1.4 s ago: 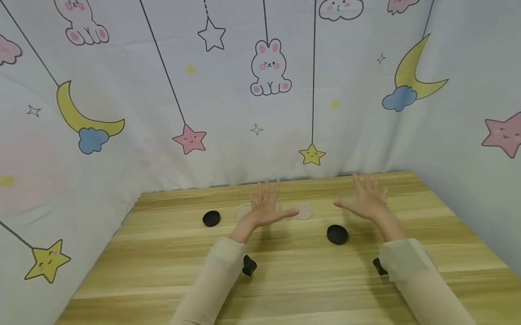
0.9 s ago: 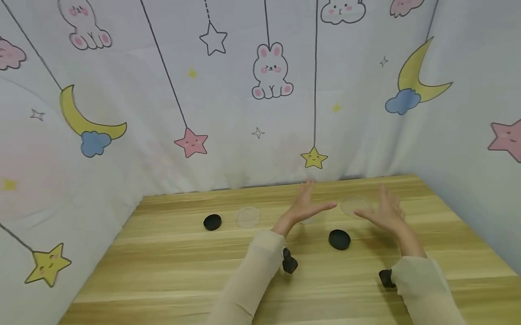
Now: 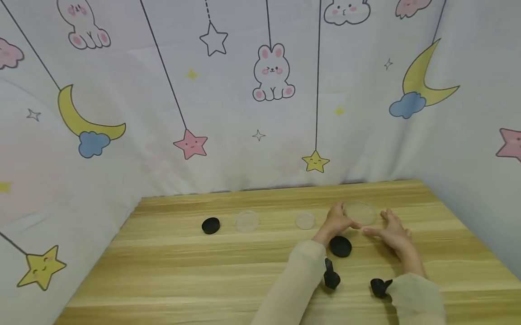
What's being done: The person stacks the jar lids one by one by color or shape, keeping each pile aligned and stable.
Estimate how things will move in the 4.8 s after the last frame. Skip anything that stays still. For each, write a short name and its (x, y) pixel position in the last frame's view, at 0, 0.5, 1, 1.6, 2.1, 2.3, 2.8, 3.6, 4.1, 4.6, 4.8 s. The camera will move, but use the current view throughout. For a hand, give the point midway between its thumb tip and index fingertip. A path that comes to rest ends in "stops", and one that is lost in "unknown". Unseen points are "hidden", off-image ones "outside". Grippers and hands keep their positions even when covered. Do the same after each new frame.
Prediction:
large clear lid: (360, 214) (361, 213) (362, 214) (360, 200) (355, 185) (346, 184) (319, 184) (278, 204) (263, 223) (258, 243) (257, 246)
left hand: (347, 213) (347, 221) (349, 220) (348, 197) (337, 184) (326, 182) (298, 183) (258, 204) (247, 219) (244, 238) (243, 242)
right hand: (366, 217) (366, 214) (366, 212) (366, 199) (362, 184) (350, 182) (325, 183) (284, 203) (268, 219) (261, 238) (260, 241)

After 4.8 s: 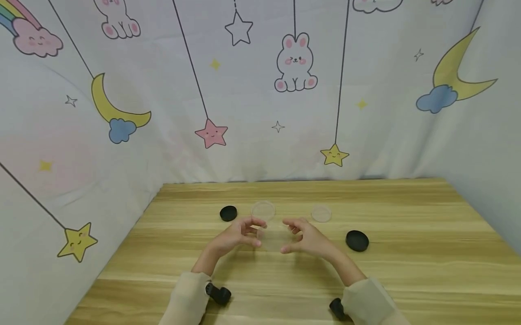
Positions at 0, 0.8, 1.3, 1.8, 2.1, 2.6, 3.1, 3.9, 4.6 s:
large clear lid: (274, 236) (274, 244) stops
left hand: (260, 231) (260, 239) (259, 240) (259, 235) (261, 224) (256, 193) (255, 198) (253, 206) (255, 211)
right hand: (277, 232) (278, 240) (276, 243) (278, 236) (282, 229) (287, 195) (277, 200) (265, 205) (265, 208)

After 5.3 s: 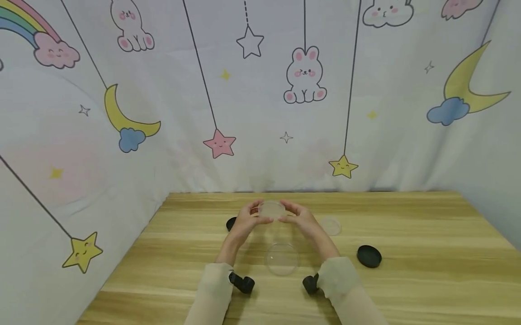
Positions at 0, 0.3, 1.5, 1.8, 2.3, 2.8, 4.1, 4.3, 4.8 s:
medium clear lid: (272, 210) (271, 205) (281, 244) (280, 250) stops
left hand: (263, 207) (263, 202) (276, 238) (276, 247) (276, 252) (276, 254) (275, 250) (275, 246) (293, 222)
right hand: (275, 208) (275, 203) (282, 235) (282, 242) (282, 249) (282, 251) (283, 246) (285, 238) (307, 211)

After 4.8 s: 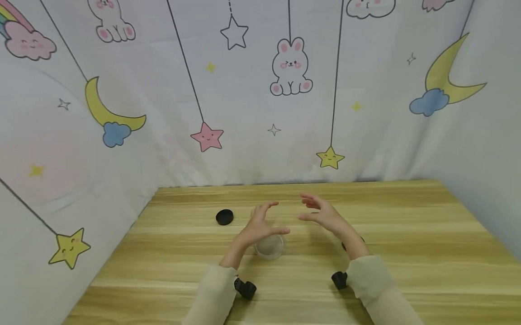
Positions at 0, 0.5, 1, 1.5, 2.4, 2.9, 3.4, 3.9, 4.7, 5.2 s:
small clear lid: (318, 217) (318, 217) (318, 217) (319, 215) (320, 216) (319, 211) (315, 199) (298, 197) (278, 211) (271, 231)
left hand: (281, 214) (309, 200) (312, 206) (313, 212) (312, 217) (311, 210) (308, 198) (291, 196) (271, 211) (263, 231)
right hand: (295, 203) (319, 194) (321, 199) (319, 210) (316, 214) (315, 208) (312, 197) (295, 196) (276, 211) (268, 230)

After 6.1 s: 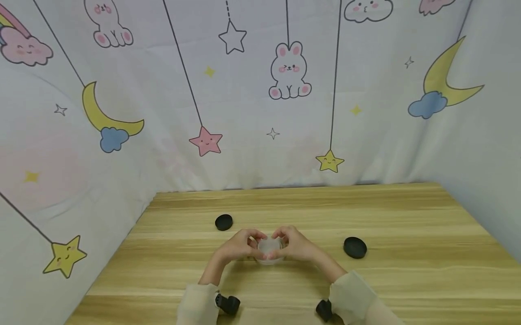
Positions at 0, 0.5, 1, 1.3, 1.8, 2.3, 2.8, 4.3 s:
left hand: (262, 245) (263, 248) (262, 248) (261, 247) (261, 247) (259, 246) (256, 239) (210, 215)
right hand: (266, 246) (266, 248) (266, 247) (266, 246) (266, 245) (267, 242) (267, 237) (234, 212)

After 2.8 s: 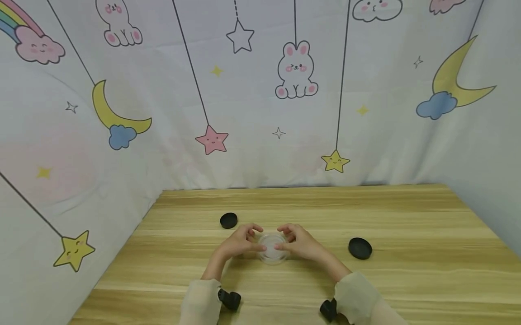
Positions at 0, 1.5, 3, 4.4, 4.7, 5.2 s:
small black lid: (229, 220) (229, 220) (231, 218) (308, 228) (313, 237) (314, 248)
left hand: (260, 238) (215, 213) (225, 218) (297, 230) (302, 239) (302, 247)
right hand: (272, 236) (239, 211) (231, 215) (307, 226) (312, 236) (312, 248)

